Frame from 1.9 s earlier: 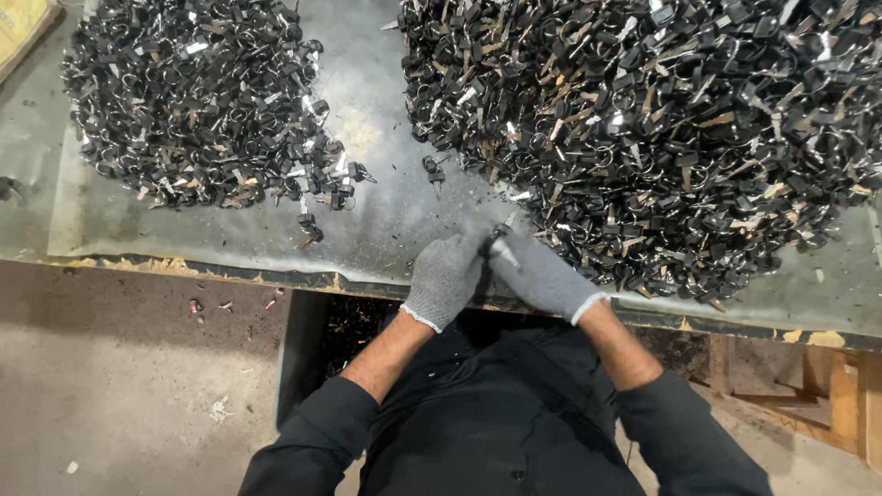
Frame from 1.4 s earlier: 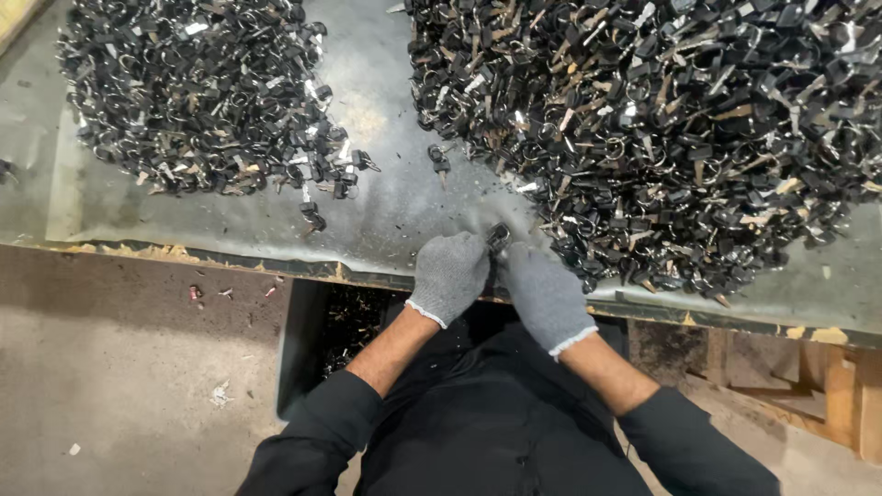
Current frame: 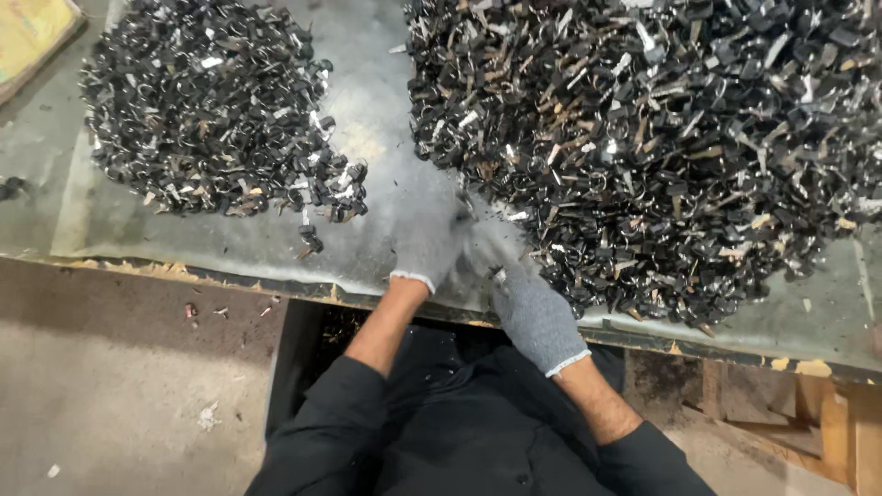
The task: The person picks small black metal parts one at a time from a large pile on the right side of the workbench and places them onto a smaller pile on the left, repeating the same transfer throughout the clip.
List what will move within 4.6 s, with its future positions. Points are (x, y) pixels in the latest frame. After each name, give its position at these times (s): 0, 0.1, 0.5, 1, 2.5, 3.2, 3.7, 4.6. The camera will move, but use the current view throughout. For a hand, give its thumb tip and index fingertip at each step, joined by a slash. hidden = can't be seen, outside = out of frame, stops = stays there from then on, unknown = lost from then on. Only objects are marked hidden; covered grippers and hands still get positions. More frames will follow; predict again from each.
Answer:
black-headed keys on a ring: (462, 209) (486, 257) (489, 262) (491, 255) (488, 264) (486, 258) (474, 261) (488, 253)
left hand: (472, 220)/(463, 212) (481, 260)/(488, 253) (483, 281)/(482, 267) (478, 276)/(477, 273) (475, 286)/(468, 288) (483, 293)/(489, 281) (482, 275)/(473, 261) (476, 272)/(478, 264)
right hand: (494, 291)/(505, 259) (497, 296)/(503, 257) (496, 293)/(506, 251) (507, 279)/(518, 248) (487, 288)/(499, 273) (503, 310)/(504, 246) (501, 295)/(511, 271) (501, 280)/(503, 268)

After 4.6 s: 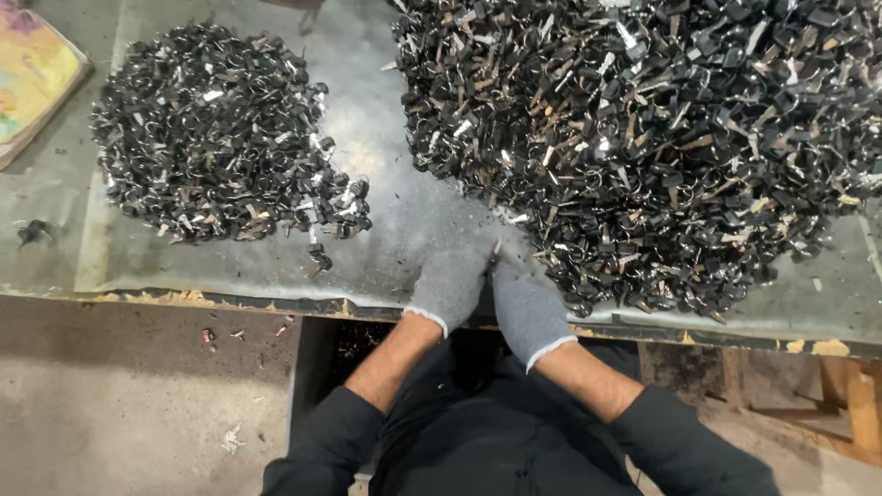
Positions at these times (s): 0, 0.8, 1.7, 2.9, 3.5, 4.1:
black-headed keys on a ring: (493, 256) (490, 260) (483, 253) (445, 254) (374, 206) (374, 206)
black-headed keys on a ring: hidden hidden hidden hidden (515, 253) (498, 261)
small metal trimming blade: hidden hidden hidden (500, 273) (519, 267) (503, 271)
left hand: (483, 276)/(484, 268) (479, 277)/(478, 270) (471, 281)/(488, 262) (456, 244)/(452, 243) (497, 265)/(505, 260) (484, 274)/(485, 263)
right hand: (508, 282)/(509, 270) (496, 287)/(502, 282) (494, 275)/(505, 262) (499, 291)/(505, 252) (523, 285)/(535, 272) (499, 289)/(512, 276)

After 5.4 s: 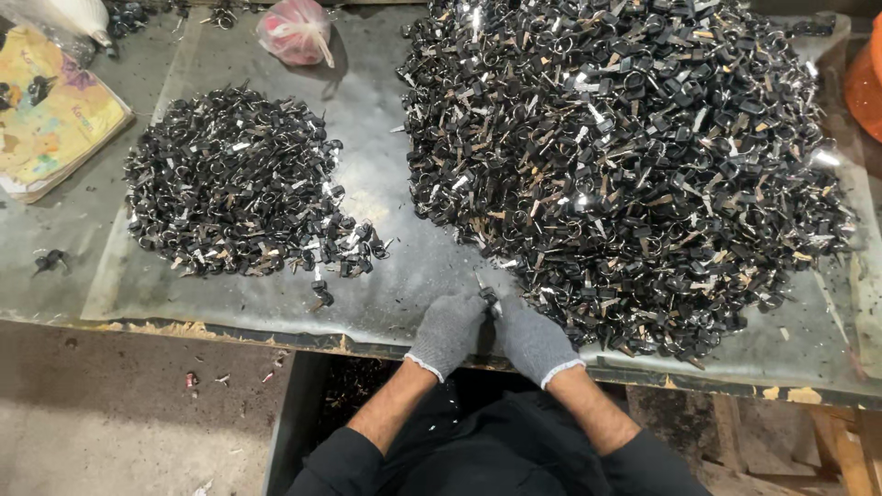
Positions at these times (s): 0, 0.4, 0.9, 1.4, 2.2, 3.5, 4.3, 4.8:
left hand: (480, 313)/(483, 307) (479, 317)/(488, 299) (478, 316)/(490, 280) (474, 314)/(494, 292) (480, 325)/(474, 331) (477, 316)/(479, 302) (473, 316)/(477, 296) (476, 323)/(470, 314)
right hand: (493, 321)/(504, 303) (501, 316)/(516, 288) (501, 319)/(511, 298) (500, 319)/(510, 301) (497, 338)/(503, 322) (501, 330)/(508, 313) (497, 334)/(501, 311) (504, 340)/(513, 302)

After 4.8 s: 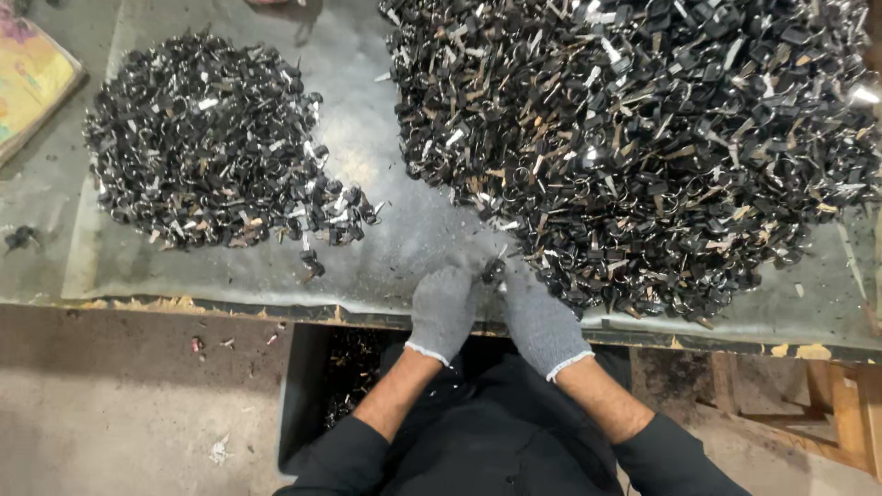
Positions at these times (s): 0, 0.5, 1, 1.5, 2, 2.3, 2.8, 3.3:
black-headed keys on a ring: (493, 269) (494, 268) (495, 271) (492, 263) (447, 262) (361, 234) stops
black-headed keys on a ring: hidden hidden hidden hidden hidden (482, 197) (483, 262) (486, 273)
small metal trimming blade: (502, 287) (496, 280) (484, 302) (495, 272) (508, 274) (495, 278) (500, 305) (499, 283)
left hand: (475, 286)/(469, 278) (481, 285)/(474, 286) (497, 260)/(520, 241) (480, 280)/(483, 271) (449, 252)/(443, 229) (494, 220)/(495, 204) (477, 268)/(474, 248) (474, 283)/(476, 268)
right hand: (504, 303)/(514, 263) (506, 286)/(524, 264) (479, 311)/(491, 293) (500, 280)/(512, 275) (502, 287)/(512, 263) (496, 285)/(511, 272) (498, 315)/(503, 282) (496, 297)/(512, 285)

